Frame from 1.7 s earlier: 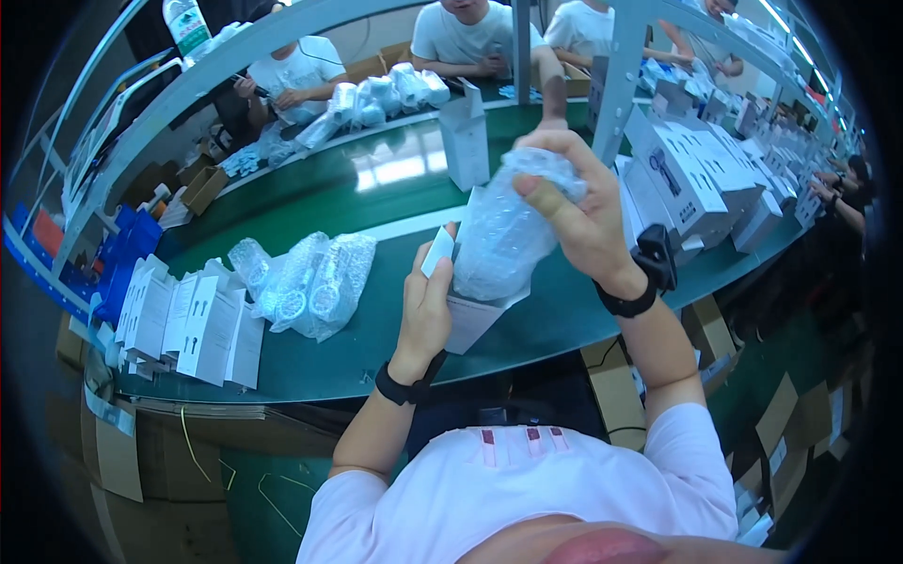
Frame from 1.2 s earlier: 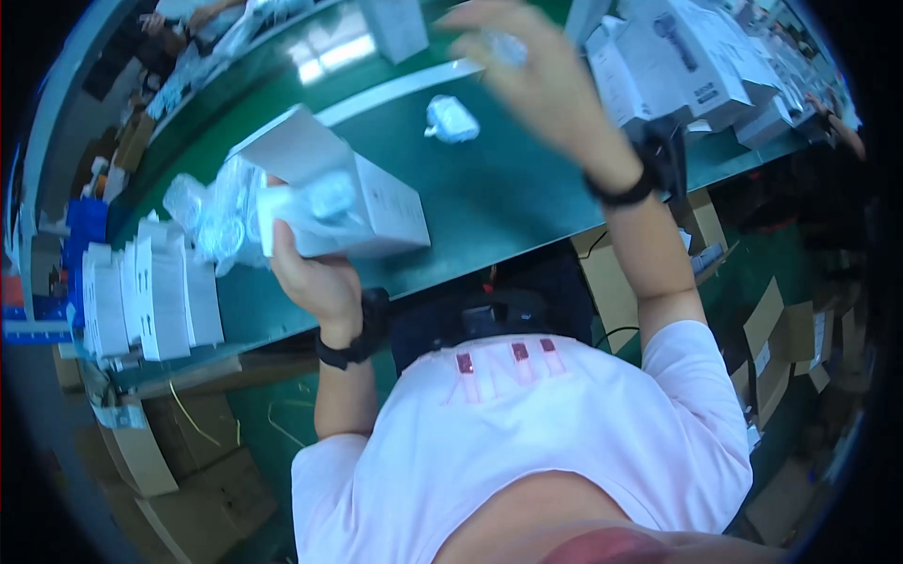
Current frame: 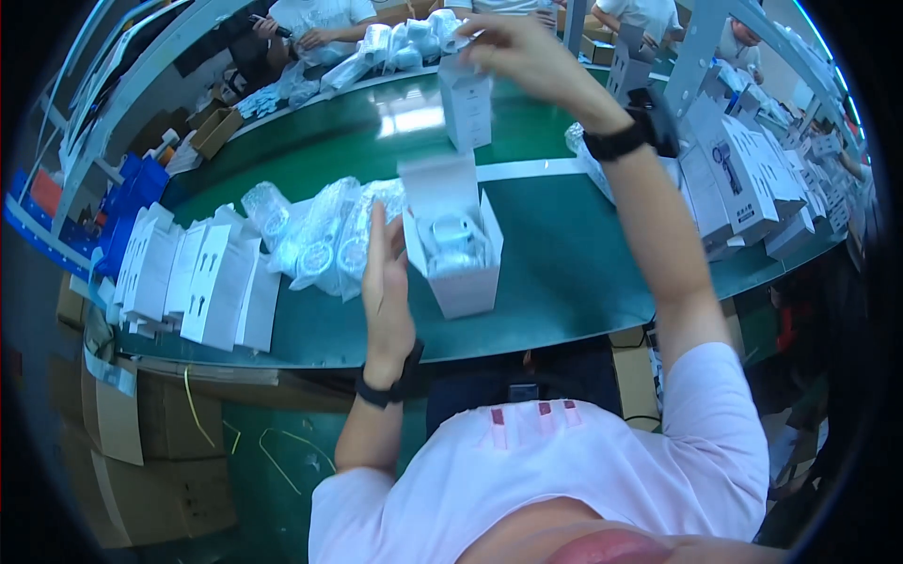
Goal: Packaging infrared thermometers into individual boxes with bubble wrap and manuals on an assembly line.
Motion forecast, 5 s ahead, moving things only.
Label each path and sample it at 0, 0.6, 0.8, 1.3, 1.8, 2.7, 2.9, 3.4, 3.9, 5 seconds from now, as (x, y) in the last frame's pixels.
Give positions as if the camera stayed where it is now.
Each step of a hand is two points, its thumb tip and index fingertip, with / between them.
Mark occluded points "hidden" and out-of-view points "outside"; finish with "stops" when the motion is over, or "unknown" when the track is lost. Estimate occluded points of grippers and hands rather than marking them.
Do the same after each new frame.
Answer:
white product box: (456, 257) (456, 257) (456, 257) (456, 257) (465, 253) (454, 266) (458, 263) (483, 247) (836, 302) hidden
white product box: (467, 104) (423, 117) (425, 111) (572, 161) (575, 202) stops
white product box: hidden hidden hidden hidden hidden hidden hidden hidden (616, 76) (497, 75)
left hand: (407, 263)/(385, 209) (439, 266)/(364, 192) (453, 258)/(388, 189) (442, 250)/(425, 194) (460, 260)/(453, 213) (461, 281)/(441, 206) (452, 284)/(431, 206) (446, 276)/(426, 217) (505, 150)/(493, 102) (494, 56)/(473, 35)
right hand: (468, 83)/(466, 60) (421, 92)/(409, 43) (417, 85)/(409, 76) (531, 103)/(542, 102) (467, 224)/(446, 183) (480, 269)/(443, 257) (471, 275)/(436, 257) (484, 293)/(486, 197) (833, 287)/(858, 310) (660, 146)/(668, 104)

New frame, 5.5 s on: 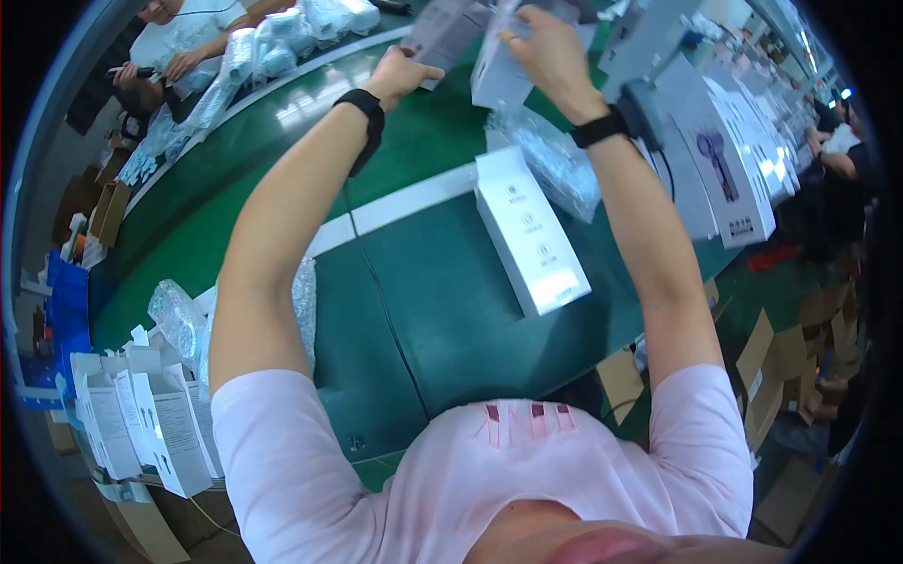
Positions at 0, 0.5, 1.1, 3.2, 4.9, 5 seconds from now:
white product box: (444, 35) (257, 147) hidden hidden hidden hidden
white product box: (508, 59) (456, 51) (180, 218) hidden hidden hidden
white product box: hidden hidden hidden (499, 55) (862, 235) (825, 245)
left hand: (447, 73)/(417, 51) (248, 171)/(223, 166) (126, 461)/(99, 477) (98, 494)/(72, 478) unknown
right hand: (504, 33)/(515, 17) (431, 29)/outside (183, 255)/(109, 253) outside unknown

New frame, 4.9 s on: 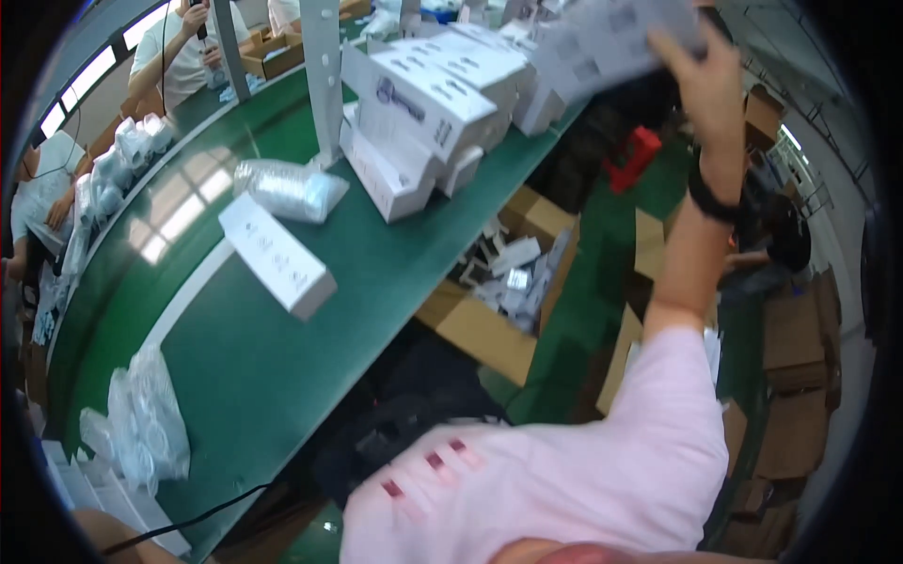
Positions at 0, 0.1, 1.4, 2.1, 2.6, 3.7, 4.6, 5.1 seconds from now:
white product box: (279, 258) (279, 258) (279, 258) (203, 391) (185, 378) (198, 400) (198, 400) (228, 430)
bubble-wrapped handheld device: (291, 189) (291, 189) (291, 189) (291, 189) (287, 194) (234, 284) (350, 235) (210, 295)
white product box: (614, 42) (608, 99) hidden hidden hidden hidden hidden hidden
small bagged accessory: hidden hidden hidden (179, 369) (167, 390) hidden (238, 297) (238, 297)
right hand: (650, 42)/(654, 24) (626, 91)/(634, 70) (583, 82)/(576, 71) (263, 207)/(264, 136) (289, 208)/(292, 183) (239, 352)/(227, 138) (348, 143)/(325, 143) (235, 129)/(186, 123)

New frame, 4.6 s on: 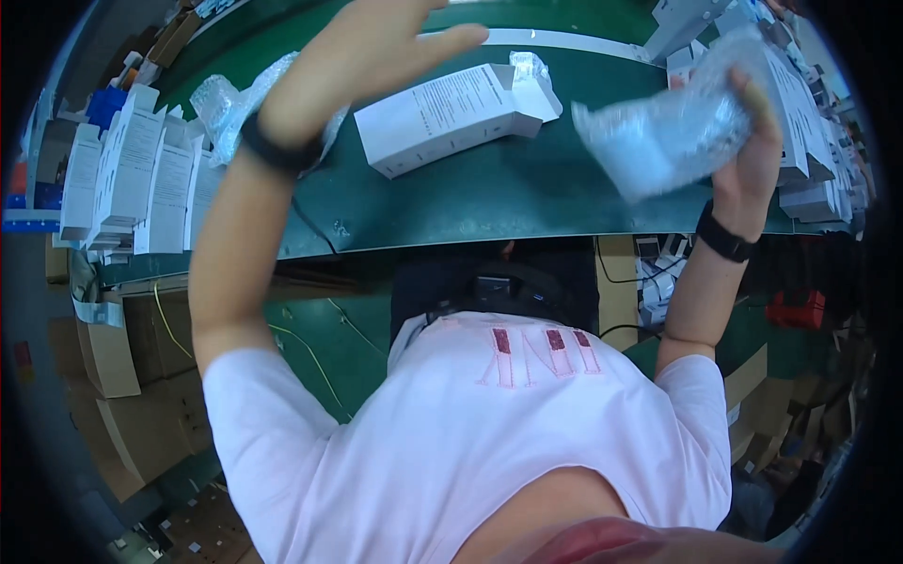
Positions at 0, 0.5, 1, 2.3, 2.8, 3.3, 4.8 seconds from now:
white product box: (444, 118) (445, 171) (401, 141) (430, 148) (438, 134) (434, 130) (433, 103)
bubble-wrapped handheld device: (670, 130) (555, 47) (411, 128) (395, 88) (455, 102) (454, 112) hidden
left hand: (493, 74)/(453, 30) (428, 62)/(417, 96) (375, 127)/(378, 77) (413, 112)/(393, 64) (443, 166)/(438, 100) (447, 165)/(456, 89) (408, 158)/(407, 114)
right hand: (732, 77)/(706, 52) outside (508, 16)/outside (465, 113)/(454, 106) (493, 52)/outside (485, 95)/(450, 35) (453, 166)/(415, 137)

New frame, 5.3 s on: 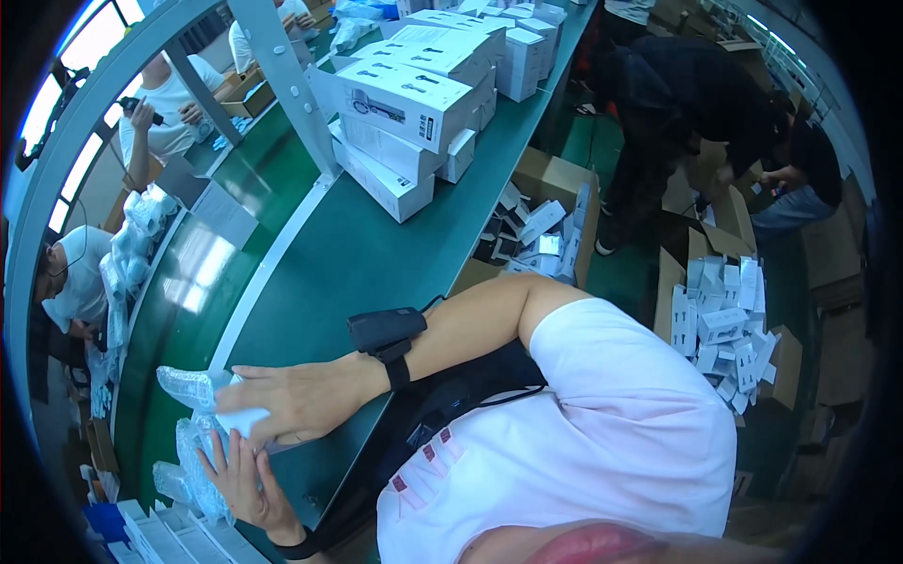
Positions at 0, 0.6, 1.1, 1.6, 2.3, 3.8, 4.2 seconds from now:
white product box: (251, 420) (577, 101) (537, 55) hidden hidden hidden hidden
white product box: (214, 209) (214, 209) (214, 209) (192, 253) (224, 318) (305, 405) (305, 405)
bubble-wrapped handheld device: (192, 386) (192, 386) (192, 386) (192, 386) (192, 386) (213, 371) (188, 345)
white product box: (287, 131) (287, 131) (287, 131) (287, 131) hidden (326, 181) (333, 260)
left hand: (256, 454)/(243, 438) (256, 448)/(233, 418) (186, 369)/(128, 347) (200, 256)/(168, 252) (227, 315)/(233, 275) (215, 351)/(199, 372) (201, 357)/(194, 343)
right hand: (281, 448)/(252, 439) (549, 109)/(602, 80) (522, 86)/(554, 61) (561, 117)/(600, 94) (349, 313)/(335, 304) (291, 165)/(281, 145) (253, 230)/(216, 185)

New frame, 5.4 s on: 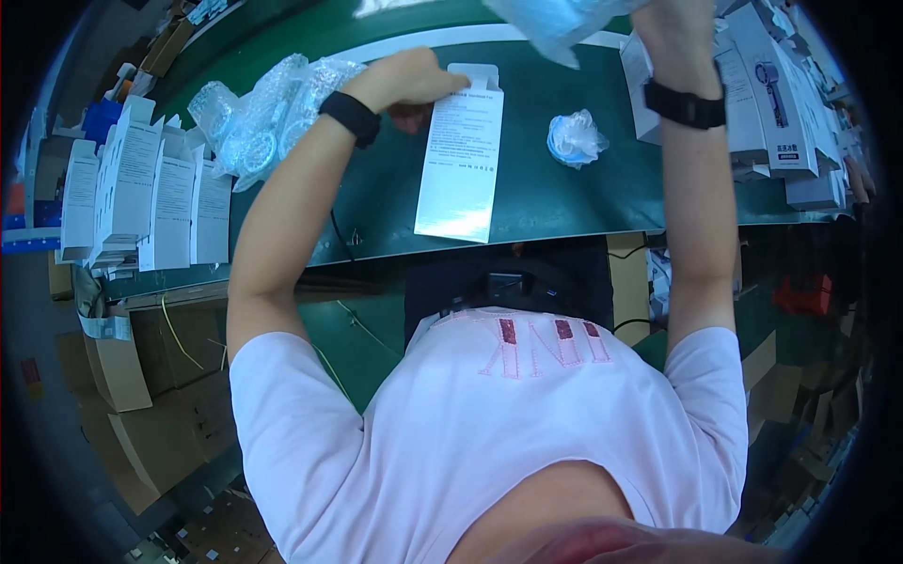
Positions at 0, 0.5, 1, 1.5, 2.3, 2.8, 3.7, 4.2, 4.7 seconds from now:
white product box: (460, 158) (454, 143) (442, 146) (442, 155) (458, 153) (454, 145) (508, 155) (813, 224) (802, 177)
bubble-wrapped handheld device: (557, 20) (523, 38) (443, 117) (447, 124) (450, 121) hidden hidden hidden hidden
small bagged accessory: (576, 138) (576, 138) (576, 138) (597, 79) hidden hidden hidden hidden hidden
left hand: (464, 71)/(426, 102) (417, 61)/(415, 71) (363, 121)/(375, 54) (440, 118)/(416, 58) (464, 148)/(387, 65) (471, 191)/(445, 106) (477, 191)/(415, 84) (519, 140)/(519, 97) (492, 135)/(495, 102)

